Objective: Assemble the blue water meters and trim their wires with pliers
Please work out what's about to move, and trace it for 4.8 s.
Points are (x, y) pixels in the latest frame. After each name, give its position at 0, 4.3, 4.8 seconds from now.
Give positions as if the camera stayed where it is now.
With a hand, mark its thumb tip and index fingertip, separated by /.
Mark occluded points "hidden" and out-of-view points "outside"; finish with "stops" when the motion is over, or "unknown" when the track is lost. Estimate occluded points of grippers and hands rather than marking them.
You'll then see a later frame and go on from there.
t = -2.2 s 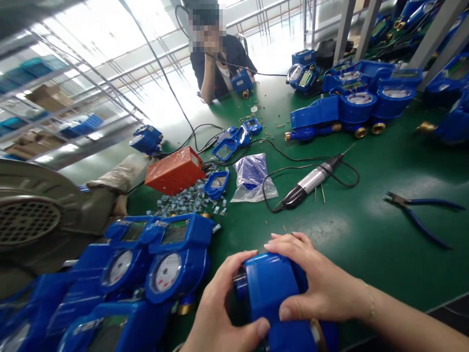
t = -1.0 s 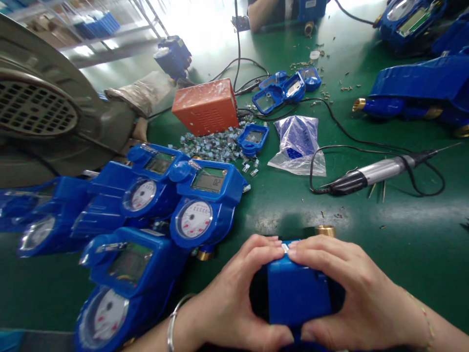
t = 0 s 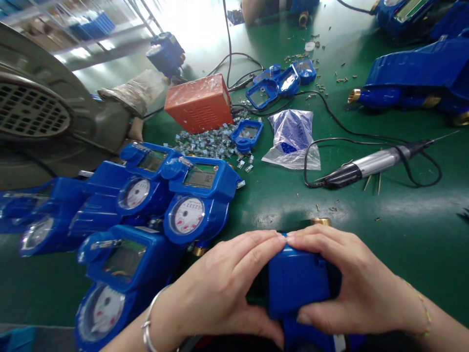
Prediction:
blue water meter: (299, 286) hidden (331, 33)

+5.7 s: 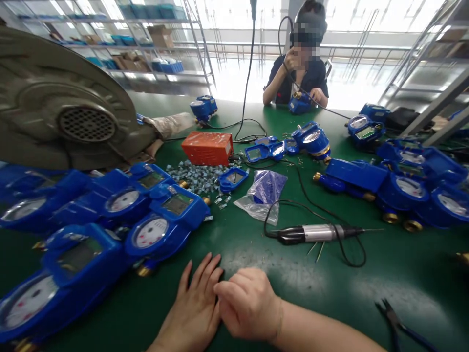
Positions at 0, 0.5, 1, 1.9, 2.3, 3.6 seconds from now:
left hand: (224, 294)/(225, 275) (224, 295)/(225, 271) (212, 299)/(218, 277) (220, 301)/(225, 277) (222, 300)/(227, 276) unknown
right hand: (222, 302)/(215, 296) (277, 296)/(294, 265) (241, 238)/(247, 218) (276, 308)/(268, 293) (292, 292)/(285, 288) unknown

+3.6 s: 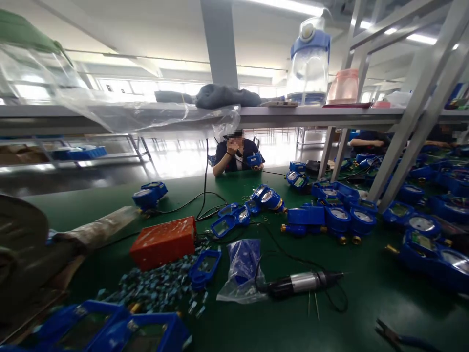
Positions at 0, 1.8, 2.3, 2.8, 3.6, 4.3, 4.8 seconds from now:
blue water meter: (150, 334) (150, 334) (150, 334) (150, 334) outside (293, 344) (293, 351)
blue-handled pliers: (397, 338) (397, 338) (397, 338) outside outside outside outside

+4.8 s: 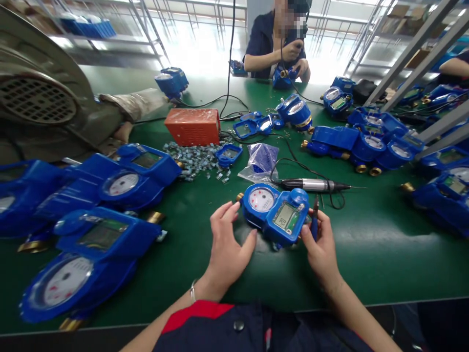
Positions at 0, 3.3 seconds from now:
blue plastic meter covers: (252, 126) (231, 145)
left hand: (254, 231)/(243, 209) (212, 145)/(193, 128)
right hand: (302, 228)/(309, 211) (253, 97)/(254, 101)

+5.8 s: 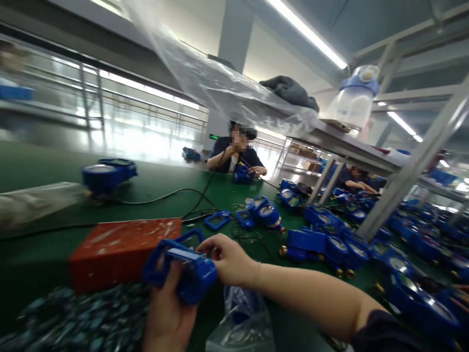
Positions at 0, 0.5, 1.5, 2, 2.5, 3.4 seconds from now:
blue plastic meter covers: hidden hidden (174, 273) (172, 272) (166, 268) outside
right hand: (195, 263)/(193, 251) (202, 225)/(205, 220) (194, 309)/(174, 300) (235, 228)/(238, 222) (241, 227)/(241, 218) outside

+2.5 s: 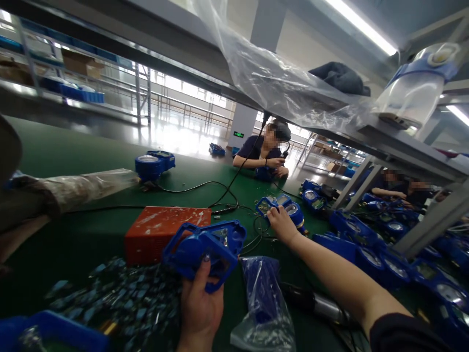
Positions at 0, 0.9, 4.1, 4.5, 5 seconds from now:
blue plastic meter covers: (204, 252) outside hidden hidden hidden

